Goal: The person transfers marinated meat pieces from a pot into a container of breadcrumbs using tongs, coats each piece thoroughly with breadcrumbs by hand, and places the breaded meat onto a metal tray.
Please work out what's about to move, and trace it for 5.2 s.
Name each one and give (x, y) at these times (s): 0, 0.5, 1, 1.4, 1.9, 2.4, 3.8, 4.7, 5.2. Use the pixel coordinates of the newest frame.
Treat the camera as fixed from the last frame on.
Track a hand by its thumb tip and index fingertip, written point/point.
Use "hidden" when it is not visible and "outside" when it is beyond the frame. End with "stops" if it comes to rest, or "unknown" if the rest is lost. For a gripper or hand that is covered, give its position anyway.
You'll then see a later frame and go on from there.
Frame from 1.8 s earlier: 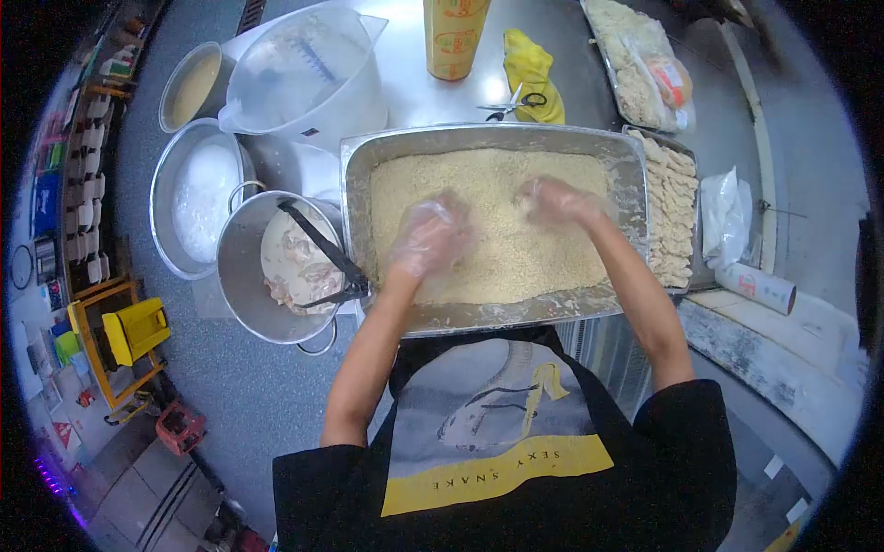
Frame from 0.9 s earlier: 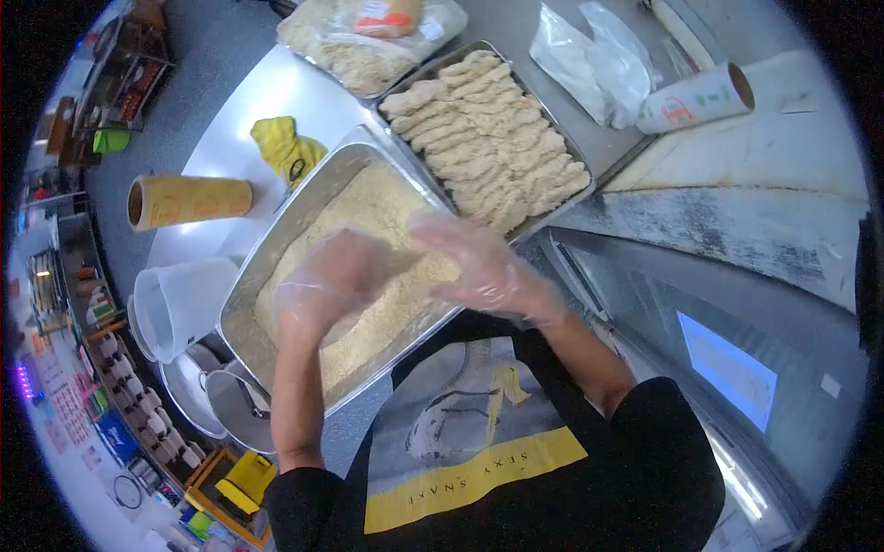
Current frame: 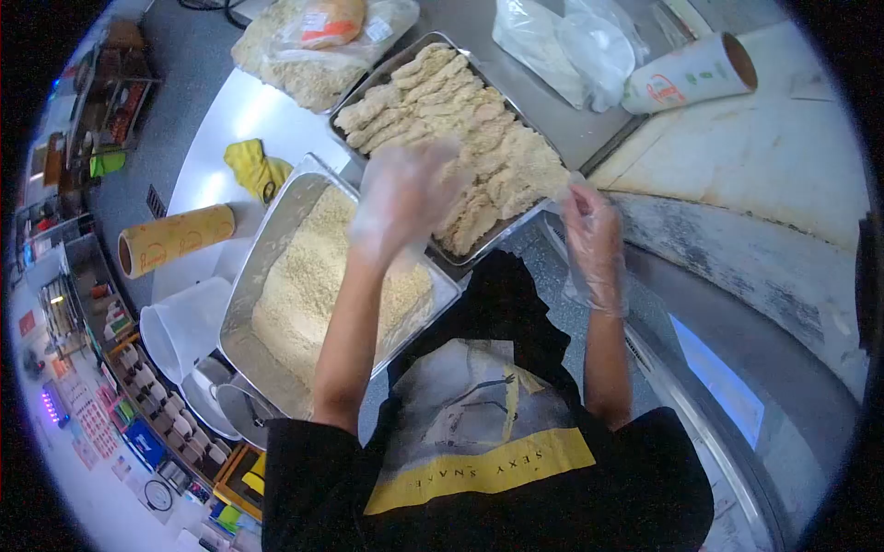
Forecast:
black tongs: (255, 409) (255, 409) (255, 409) (255, 409) (255, 409) (255, 409) (258, 413) (232, 401) (227, 447)
breaded meat piece: hidden hidden (297, 325) (283, 347) (319, 327) (517, 202) hidden hidden hidden
left hand: (459, 177)/(450, 154) (305, 387)/(300, 386) (299, 397)/(288, 385) (278, 370)/(277, 357) (301, 343)/(296, 327) (498, 189)/(501, 167) (318, 386)/(321, 384) (325, 398)/(328, 397) (320, 400)/(329, 399)
right hand: (567, 199)/(572, 186) (286, 318)/(284, 318) (306, 331)/(299, 314) (306, 356)/(284, 326) (356, 349)/(319, 305) (527, 218)/(529, 201) (269, 431)/(235, 408) (217, 408)/(216, 402) (220, 461)/(211, 458)

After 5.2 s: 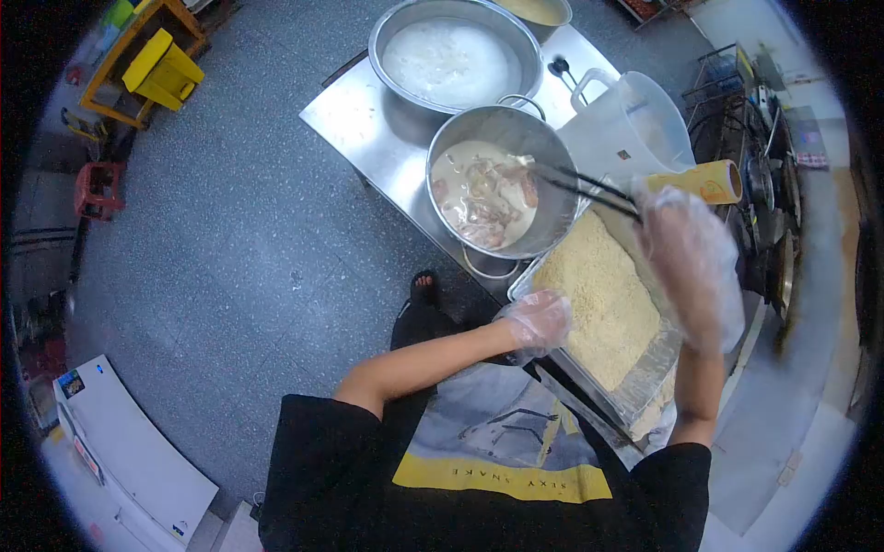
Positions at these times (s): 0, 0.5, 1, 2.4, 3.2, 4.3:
black tongs: (591, 190) (562, 227) (582, 218) (655, 293) (593, 204) (564, 207)
narrow meat piece: hidden hidden (509, 217) (598, 331) stops
right hand: (641, 222)/(647, 201) (612, 242)/(614, 237) (640, 241)/(644, 212) (692, 347)/(706, 313) (649, 221)/(656, 207) (642, 226)/(636, 211)

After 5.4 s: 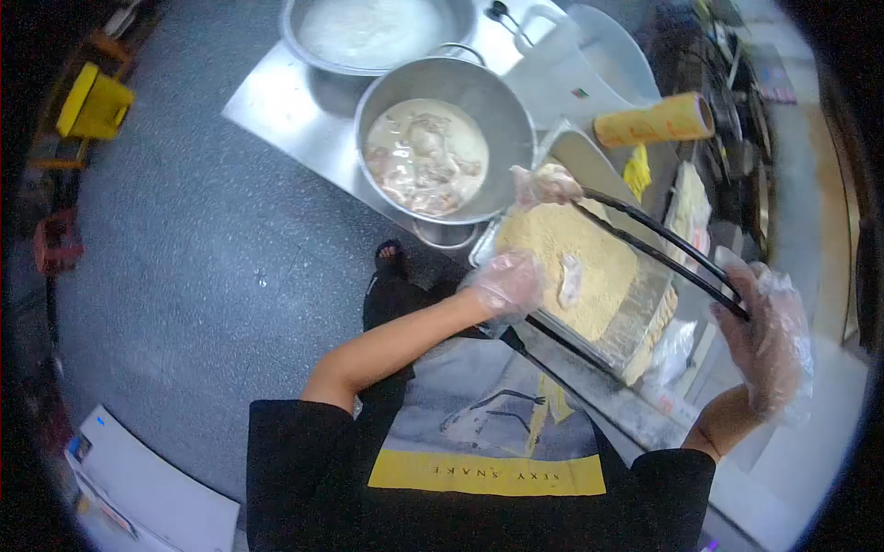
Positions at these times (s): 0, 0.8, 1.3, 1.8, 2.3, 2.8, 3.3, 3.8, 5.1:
black tongs: (660, 248) (648, 306) (455, 177) (529, 176) stops
narrow meat piece: (569, 279) (569, 279) (569, 279) (569, 279) hidden hidden hidden hidden (584, 266)
wide meat piece: (544, 185) (577, 281) (577, 281) (577, 281) (577, 281) hidden hidden hidden (556, 251)
left hand: (534, 290)/(525, 287) (546, 286)/(526, 285) (545, 285)/(537, 263) (564, 184)/(557, 163) (590, 237)/(570, 222) (565, 222)/(555, 187) (549, 272)/(527, 268) (571, 271)/(560, 260) (563, 263)/(560, 236)
right hand: (726, 314)/(732, 267) (683, 337)/(691, 321) (522, 185)/(523, 176) (616, 256)/(617, 250) (602, 255)/(600, 247) (598, 260)/(612, 249) (567, 285)/(562, 265) (591, 303)/(579, 294) (572, 285)/(570, 261)

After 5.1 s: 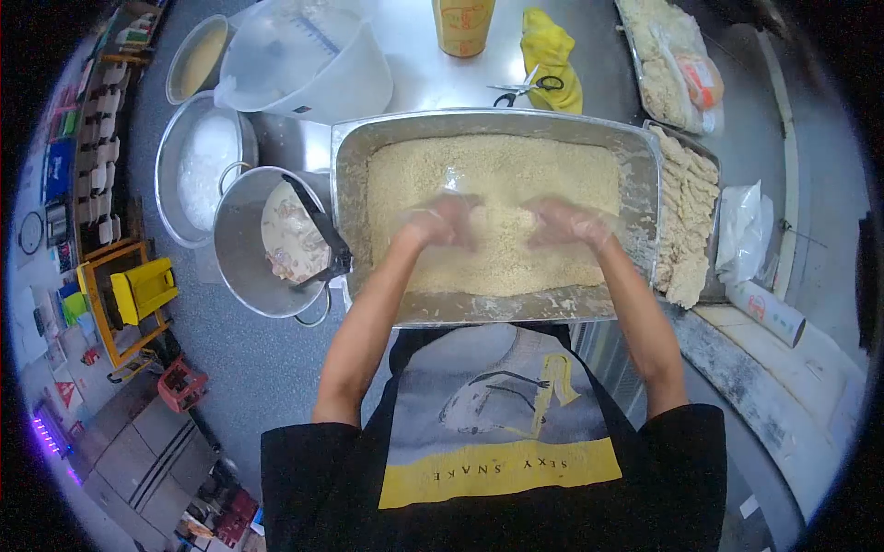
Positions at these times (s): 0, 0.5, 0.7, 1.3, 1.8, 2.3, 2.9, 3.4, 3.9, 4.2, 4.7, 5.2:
narrow meat piece: (522, 219) (535, 199) (517, 196) (517, 196) hidden hidden hidden hidden (517, 206) (534, 241) (543, 242) (712, 302)
wide meat piece: (482, 221) (471, 187) (467, 204) hidden hidden hidden hidden hidden hidden hidden hidden hidden
left hand: (484, 238)/(476, 202) (469, 233)/(483, 215) (452, 279)/(459, 269) (432, 240)/(420, 230) (493, 260)/(493, 257) (485, 196)/(469, 164) (492, 218)/(479, 178) (493, 217)/(482, 177) (443, 241)/(437, 213) (493, 264)/(496, 219) (551, 227)/(538, 215) (714, 295)/(713, 280)
right hand: (531, 241)/(520, 211) (548, 228)/(540, 206) (542, 268)/(537, 243) (527, 229)/(531, 192) (528, 275)/(521, 255) (509, 183)/(522, 154) (496, 209)/(504, 176) (496, 207)/(503, 176) (515, 221)/(518, 209) (537, 257)/(540, 242) (563, 273)/(583, 232) (701, 314)/(722, 298)

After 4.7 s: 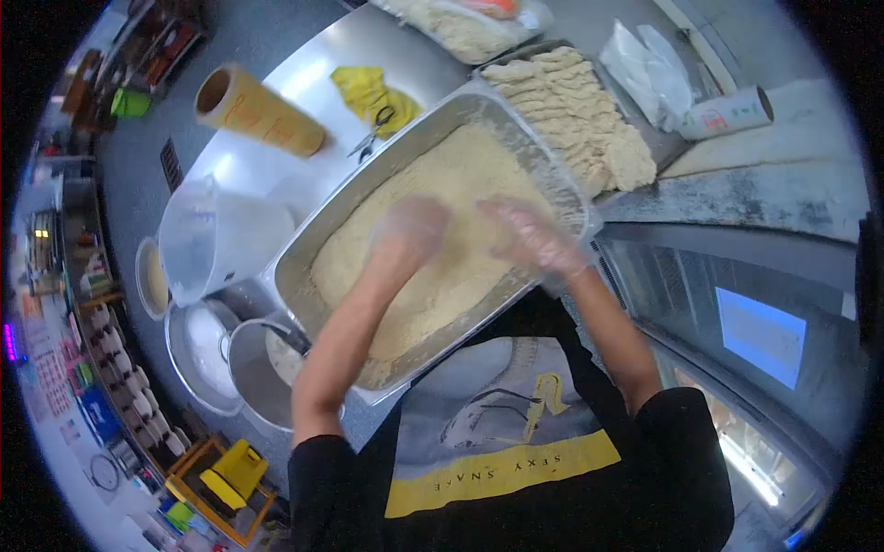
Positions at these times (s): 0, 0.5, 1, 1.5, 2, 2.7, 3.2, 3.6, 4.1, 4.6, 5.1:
narrow meat piece: (445, 243) (640, 158) (616, 180) (609, 167) (609, 167) (609, 167) (609, 167) (609, 167) hidden hidden hidden
wide meat piece: hidden hidden hidden hidden (411, 250) (397, 289) (456, 252) (611, 204) (613, 175) (598, 157) (598, 157)
left hand: (442, 227)/(427, 226) (629, 151)/(618, 140) (610, 158)/(607, 152) (568, 170)/(563, 153) (395, 338)/(386, 334) (383, 321)/(365, 305) (424, 246)/(421, 243) (615, 173)/(612, 171) (617, 137)/(618, 129) (476, 265)/(469, 263) (456, 279)/(451, 286)
right hand: (493, 250)/(477, 207) (639, 179)/(648, 145) (626, 191)/(625, 182) (632, 180)/(631, 181) (409, 253)/(404, 246) (409, 291)/(386, 279) (497, 257)/(480, 214) (620, 219)/(620, 183) (640, 187)/(641, 177) (607, 191)/(604, 185) (591, 201)/(586, 200)

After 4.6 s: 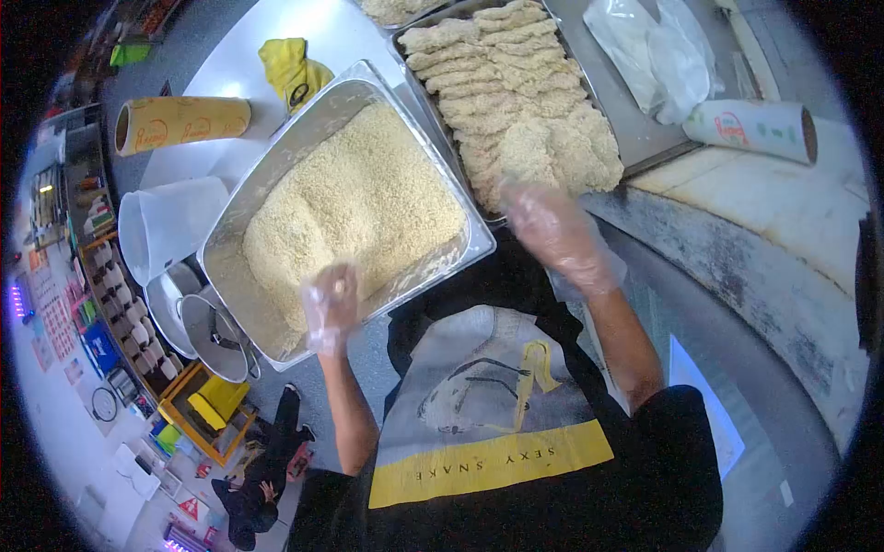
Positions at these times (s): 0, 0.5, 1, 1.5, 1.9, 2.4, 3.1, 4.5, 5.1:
left hand: (350, 272)/(345, 268) (334, 281)/(334, 285) (336, 283)/(334, 290) (337, 280)/(335, 286) (337, 282)/(337, 290) (337, 282)/(339, 290) (335, 281)/(336, 291) (332, 287)/(333, 296) (332, 289)/(334, 299)
right hand: (511, 207)/(514, 197) (498, 213)/(497, 207) (496, 193)/(492, 186) (499, 197)/(489, 166) (501, 200)/(488, 156) (517, 231)/(510, 211) (482, 183)/(484, 177) (445, 109)/(449, 90) (435, 83)/(434, 59)

